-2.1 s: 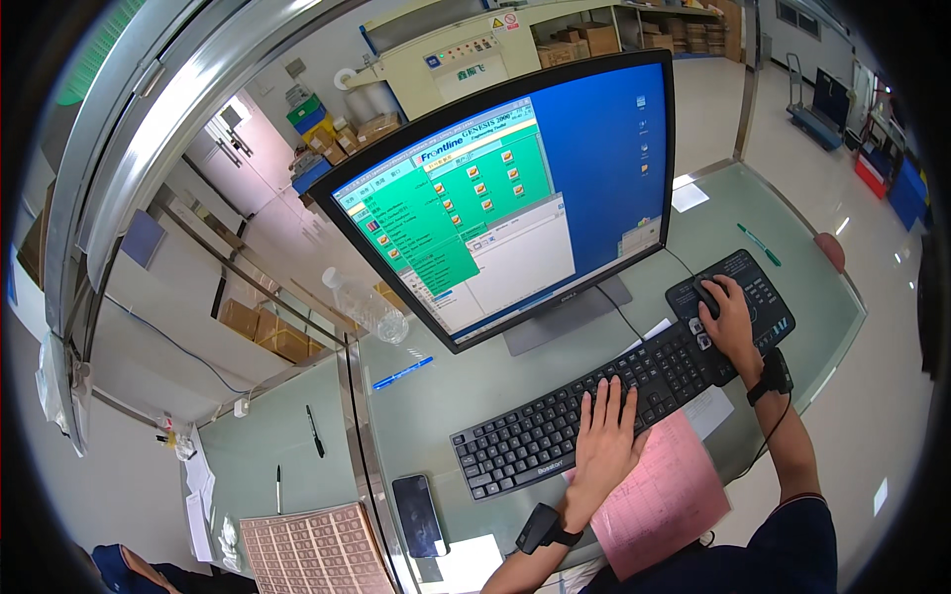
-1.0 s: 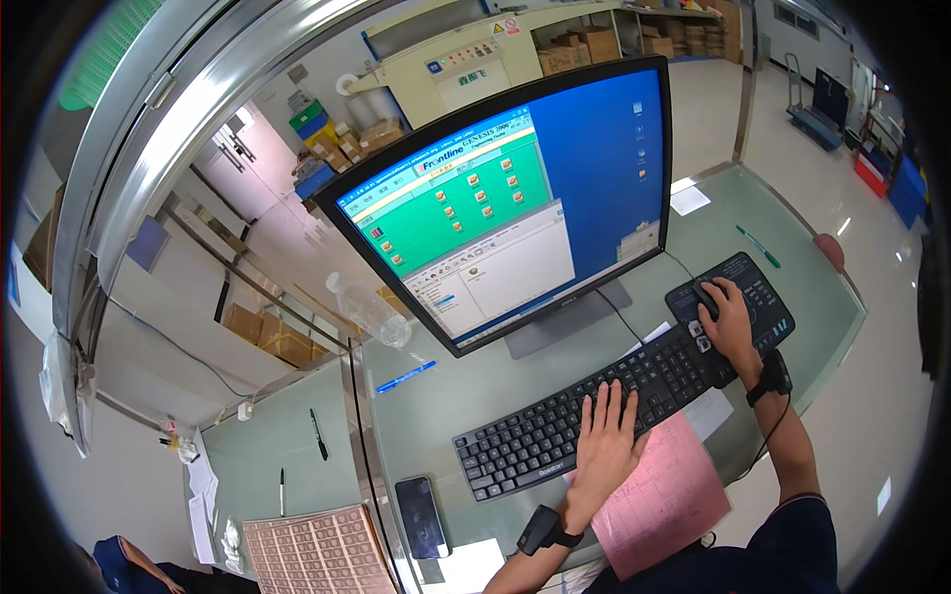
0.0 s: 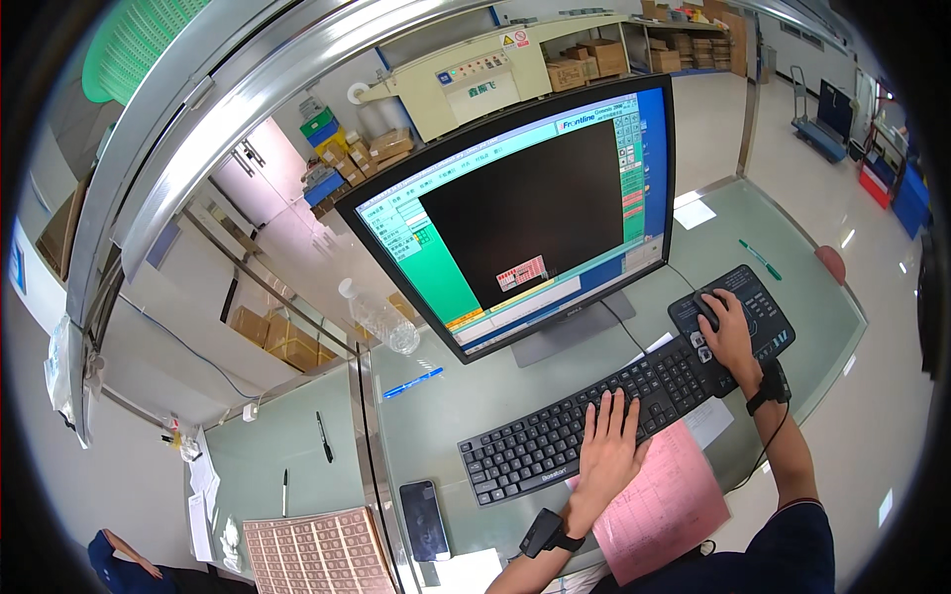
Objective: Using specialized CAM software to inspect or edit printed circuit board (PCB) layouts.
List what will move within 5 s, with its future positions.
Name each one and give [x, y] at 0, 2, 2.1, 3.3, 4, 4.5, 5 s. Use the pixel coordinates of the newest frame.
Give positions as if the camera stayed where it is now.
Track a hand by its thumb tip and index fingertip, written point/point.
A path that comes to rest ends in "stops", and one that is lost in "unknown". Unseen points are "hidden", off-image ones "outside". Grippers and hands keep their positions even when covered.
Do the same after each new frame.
right hand: [704, 319]/[707, 296] [685, 411]/[678, 395] [686, 412]/[678, 396] [702, 313]/[704, 292] stops

